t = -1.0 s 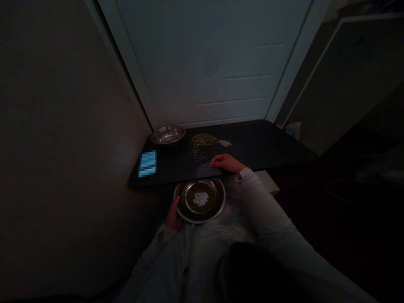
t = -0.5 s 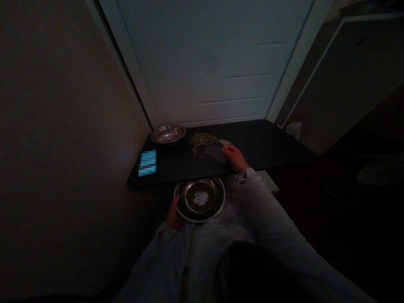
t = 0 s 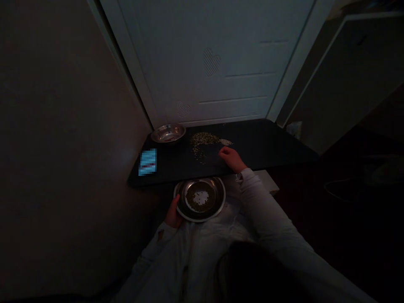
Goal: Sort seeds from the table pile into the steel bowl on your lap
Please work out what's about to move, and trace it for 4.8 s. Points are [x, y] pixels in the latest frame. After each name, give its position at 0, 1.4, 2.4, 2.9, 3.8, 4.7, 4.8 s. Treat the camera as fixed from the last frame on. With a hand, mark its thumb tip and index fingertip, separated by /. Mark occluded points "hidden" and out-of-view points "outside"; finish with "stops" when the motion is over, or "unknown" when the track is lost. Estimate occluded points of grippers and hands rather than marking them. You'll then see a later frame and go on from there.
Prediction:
translucent plastic scraper: [213, 155] [209, 162] [208, 161] [207, 165] [206, 169] stops
right hand: [220, 155]/[220, 157] [216, 160]/[217, 161] [214, 158]/[215, 160] [213, 161]/[213, 162] [211, 165]/[210, 165] stops

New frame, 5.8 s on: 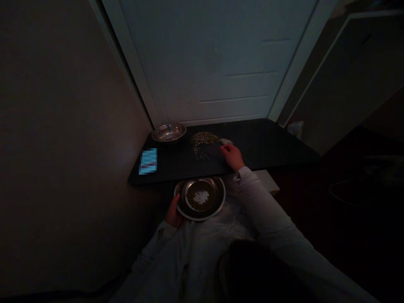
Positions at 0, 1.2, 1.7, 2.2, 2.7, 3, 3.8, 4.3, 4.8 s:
translucent plastic scraper: [214, 151] [209, 156] [211, 154] [223, 143] [215, 146] [211, 148] [224, 152] [221, 159] [221, 160]
right hand: [221, 147]/[221, 149] [214, 151]/[214, 153] [216, 149]/[216, 151] [230, 140]/[228, 141] [221, 141]/[219, 141] [218, 142]/[215, 142] [231, 148]/[229, 150] [228, 157]/[227, 157] [229, 157]/[228, 158]

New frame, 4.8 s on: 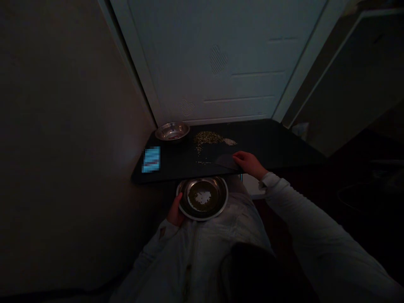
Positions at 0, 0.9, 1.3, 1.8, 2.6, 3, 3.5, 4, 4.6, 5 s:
translucent plastic scraper: [225, 161] [221, 167] [218, 170] [215, 159] [219, 159] [214, 158] [221, 154] [232, 146] stops
right hand: [234, 158]/[232, 159] [229, 164]/[227, 165] [226, 168]/[224, 169] [223, 156]/[222, 158] [227, 157]/[226, 158] [222, 156]/[221, 157] [229, 153]/[228, 154] [240, 144]/[238, 146] stops

